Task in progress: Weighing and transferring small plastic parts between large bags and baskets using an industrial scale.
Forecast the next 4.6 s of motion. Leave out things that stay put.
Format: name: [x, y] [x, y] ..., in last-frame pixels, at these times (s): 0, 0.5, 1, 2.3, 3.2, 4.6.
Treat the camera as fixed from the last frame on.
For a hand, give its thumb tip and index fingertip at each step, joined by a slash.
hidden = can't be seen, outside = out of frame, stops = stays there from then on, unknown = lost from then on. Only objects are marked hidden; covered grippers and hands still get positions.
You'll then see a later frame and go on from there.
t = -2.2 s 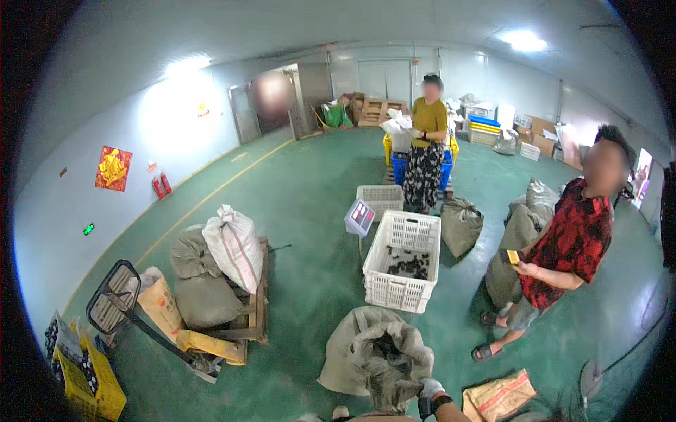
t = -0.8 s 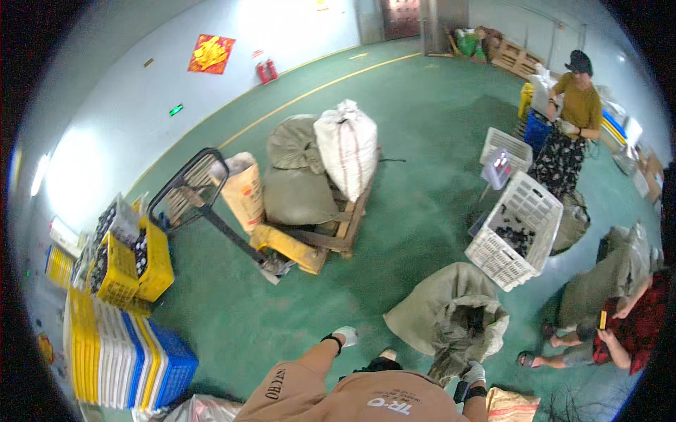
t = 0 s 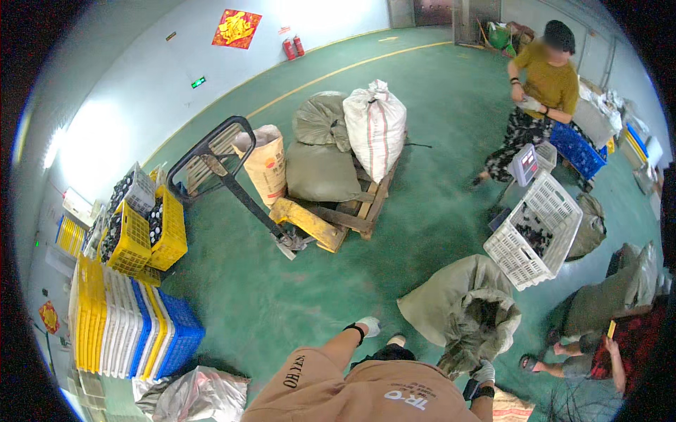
gray-green woven sack: [462, 310] [470, 317] [484, 320] [490, 303] [490, 303] [511, 300]
left hand: [377, 330]/[377, 327] [389, 330]/[388, 327] [400, 340]/[397, 337] outside [476, 367]/[470, 368] [456, 379]/[457, 374]
right hand: [471, 370]/[475, 363] [471, 382]/[472, 379] [487, 385]/[488, 380] [554, 312]/[549, 307] [547, 299]/[548, 284] [563, 311]/[556, 307]

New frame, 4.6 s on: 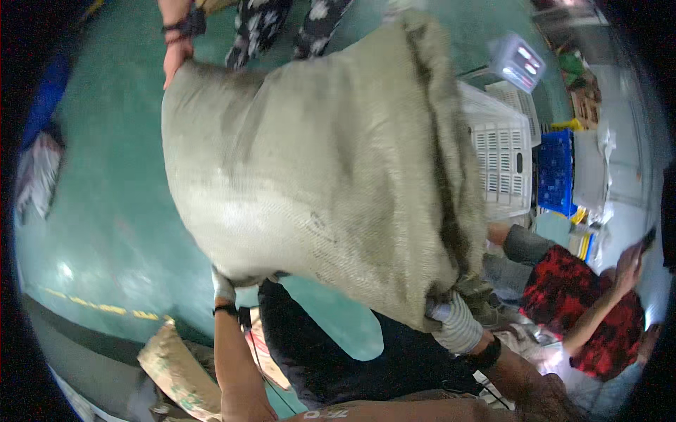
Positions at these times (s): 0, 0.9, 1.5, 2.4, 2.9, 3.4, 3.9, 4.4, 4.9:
gray-green woven sack: [322, 174] [598, 211] [565, 184] [479, 167] [543, 198] [545, 211] [484, 200] [545, 192] [577, 210]
left hand: [213, 260]/[226, 254] [314, 363]/[316, 334] [370, 389]/[358, 365] [376, 394]/[368, 380] outside/[330, 404] outside outside outside/[250, 418] [409, 390]/[397, 376]
right hand: [424, 311]/[417, 289] [607, 235]/[599, 217] [532, 184]/[526, 180] [422, 225]/[415, 222] [511, 234]/[498, 234] [520, 258]/[506, 255] [457, 321]/[453, 326] [545, 349]/[533, 351] [567, 267]/[561, 261]

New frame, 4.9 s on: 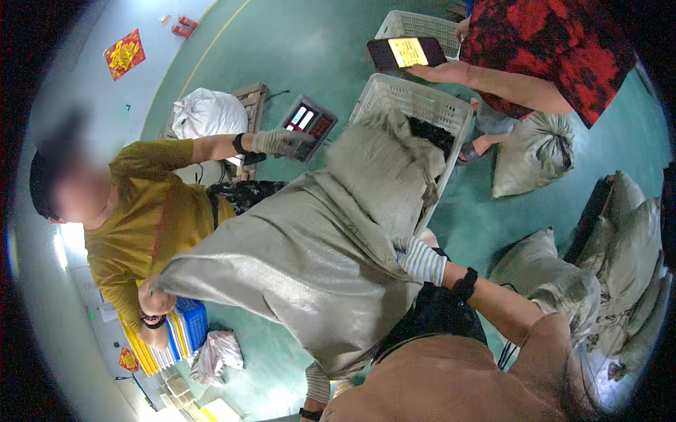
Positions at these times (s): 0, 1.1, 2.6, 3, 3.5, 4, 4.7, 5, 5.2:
gray-green woven sack: [322, 243] [337, 221] [327, 214] [343, 205] [354, 212] [352, 219] [325, 222] [334, 221] [338, 226]
translucent plastic liner bag: hidden hidden hidden hidden hidden hidden [370, 141] [377, 147] [381, 162]
left hand: [320, 358]/[327, 354] [338, 342]/[338, 335] [336, 274]/[366, 275] [359, 279]/[361, 276] [355, 299]/[356, 296] [355, 308]/[354, 309] [338, 309]/[341, 302] stops
right hand: [390, 255]/[387, 253] [420, 207]/[413, 206] [351, 274]/[357, 272] [361, 286]/[358, 284] [406, 191]/[427, 195] [399, 216]/[394, 213] [366, 208]/[357, 204] [373, 204]/[367, 202] [373, 212]/[372, 209]

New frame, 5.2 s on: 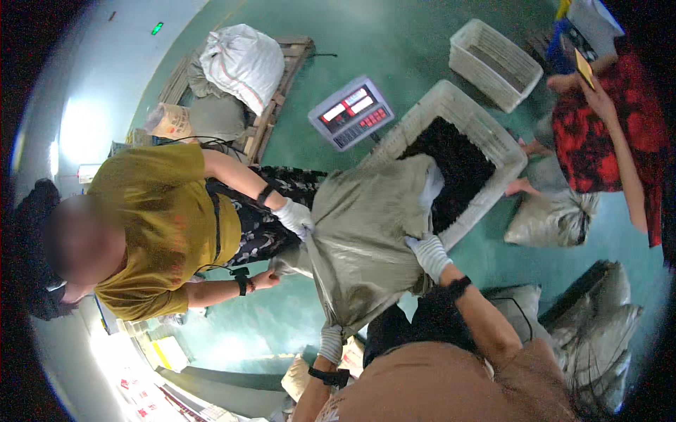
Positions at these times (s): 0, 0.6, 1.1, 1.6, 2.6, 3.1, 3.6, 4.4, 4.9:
gray-green woven sack: [364, 237] [364, 231] [350, 224] [330, 251] [320, 249] [328, 253] [304, 253] [277, 312] [252, 322]
translucent plastic liner bag: [431, 188] [433, 184] [419, 191] [391, 206] [340, 187] [342, 202] [288, 256] [257, 304] [276, 290]
left hand: [339, 321]/[340, 310] [344, 296]/[348, 288] [342, 302]/[344, 303] [321, 301]/[325, 295] [306, 302]/[310, 301] [301, 315]/[304, 317] [289, 324]/[292, 323] [295, 341]/[297, 339] [263, 316]/[258, 313]
right hand: [408, 242]/[407, 235] [355, 285]/[362, 276] [352, 286]/[356, 284] [310, 305]/[322, 304] [381, 180]/[389, 175] [354, 181]/[361, 174] [313, 243]/[306, 238] [252, 291]/[245, 288] [291, 285]/[289, 275]

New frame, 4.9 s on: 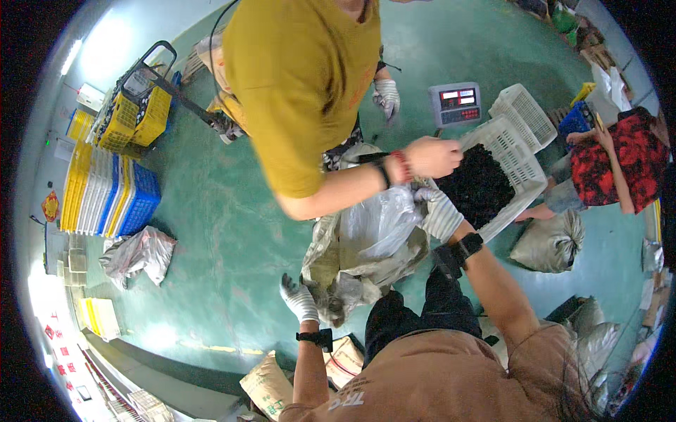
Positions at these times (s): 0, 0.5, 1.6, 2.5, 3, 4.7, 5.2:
gray-green woven sack: [354, 253] [335, 252] [377, 243] [325, 269] stops
translucent plastic liner bag: [378, 224] [387, 205] [333, 248] [343, 236] [368, 227] [381, 204] [391, 164]
left hand: [298, 280]/[290, 275] [372, 249]/[358, 236] [312, 318]/[321, 315] [303, 319]/[297, 314] [397, 308]/[391, 306] [356, 318]/[347, 316] [353, 267]/[355, 260]
right hand: [409, 216]/[408, 205] [442, 203]/[434, 197] [396, 247]/[407, 219] [389, 223]/[380, 219] [423, 218]/[418, 197] [403, 266]/[392, 258] [437, 234]/[425, 225]

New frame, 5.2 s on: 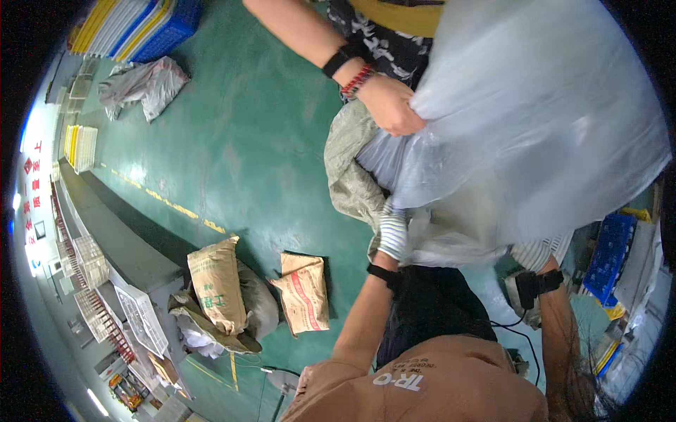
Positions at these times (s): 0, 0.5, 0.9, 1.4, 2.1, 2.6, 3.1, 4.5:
translucent plastic liner bag: [518, 132] [560, 146] [563, 213] [578, 206] [559, 193] [603, 214] [644, 231] [509, 223]
left hand: [399, 204]/[405, 198] [511, 294]/[512, 281] [605, 256]/[626, 251] [647, 188]/[647, 195] [522, 240]/[518, 230] [538, 238]/[542, 217] [555, 268]/[561, 254] [443, 320]/[450, 281]
right hand: [510, 233]/[505, 215] [482, 290]/[473, 272] [537, 270]/[535, 253] [553, 259]/[555, 250] [544, 246]/[545, 235] [561, 227]/[564, 217] [598, 286]/[596, 271] [425, 327]/[423, 309]

